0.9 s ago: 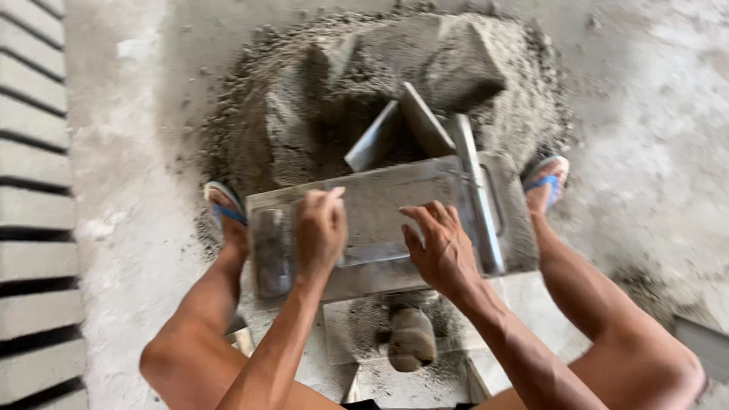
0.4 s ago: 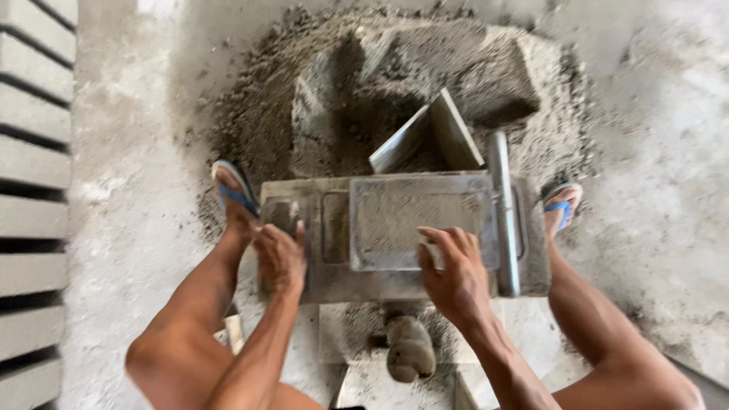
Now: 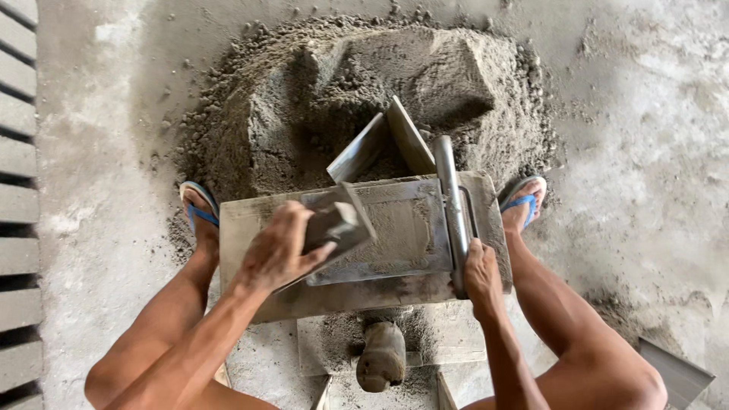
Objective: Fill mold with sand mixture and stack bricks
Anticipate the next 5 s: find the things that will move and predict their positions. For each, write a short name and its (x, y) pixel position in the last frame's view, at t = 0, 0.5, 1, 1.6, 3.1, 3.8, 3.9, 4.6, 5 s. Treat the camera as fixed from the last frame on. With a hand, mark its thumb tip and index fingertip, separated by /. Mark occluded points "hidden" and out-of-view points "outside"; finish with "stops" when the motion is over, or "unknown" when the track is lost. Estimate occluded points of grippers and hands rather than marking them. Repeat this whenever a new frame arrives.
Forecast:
metal brick mold with handles: (378, 232) (378, 232) (378, 232) (378, 232) (378, 232) (378, 232) (378, 232) (377, 247) (377, 216)
metal press plate with grip: (322, 236) (378, 231) (375, 230) (359, 243) (367, 240) (373, 233) (373, 233) (375, 248) (377, 212)
steel pipe: (453, 216) (447, 220) (458, 272) (401, 277) (392, 280) (487, 276) (501, 262) (477, 225) (477, 225)
left hand: (334, 254)/(311, 229) (393, 257)/(379, 226) (399, 255)/(385, 209) (358, 277)/(342, 216) (357, 281)/(338, 221) (304, 212)/(291, 204) (286, 207)/(289, 222) (285, 229)/(290, 243) (284, 224)/(294, 232)
right hand: (478, 248)/(465, 261) (473, 244)/(467, 249) (483, 285)/(485, 269) (382, 258)/(390, 273) (375, 254)/(381, 274) (474, 241)/(470, 272) (484, 227)/(492, 256) (452, 209)/(451, 208) (437, 154)/(432, 155)

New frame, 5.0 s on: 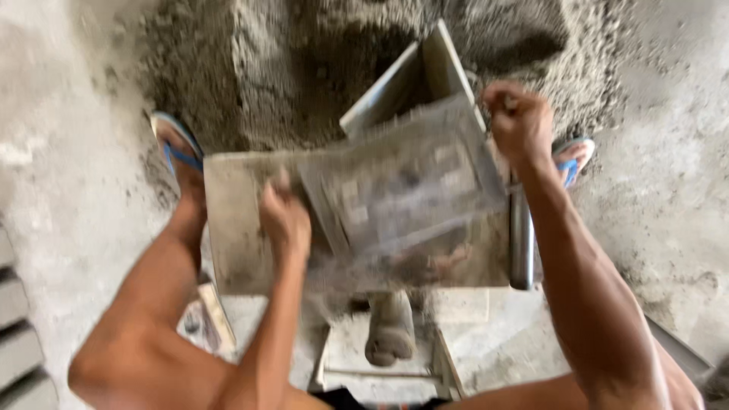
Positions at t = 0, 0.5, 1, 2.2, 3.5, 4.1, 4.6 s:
metal brick mold with handles: (401, 184) (394, 323) (401, 316) (394, 279) stops
metal press plate with grip: (404, 186) (395, 323) (402, 360) (425, 397) (233, 224) stops
gray sand brick on thin plate: hidden hidden (401, 331) hidden outside (393, 364) (240, 349)
left hand: (284, 190)/(295, 197) (322, 245)/(315, 256) (307, 311)/(313, 326) outside/(423, 380) (273, 278)/(258, 266) (310, 320)/(323, 304) outside/(113, 296)
right hand: (497, 115)/(488, 113) (515, 336)/(504, 331) (505, 309)/(483, 320) outside (389, 302)/(376, 267) (466, 333)/(455, 323) (443, 173)/(444, 179)

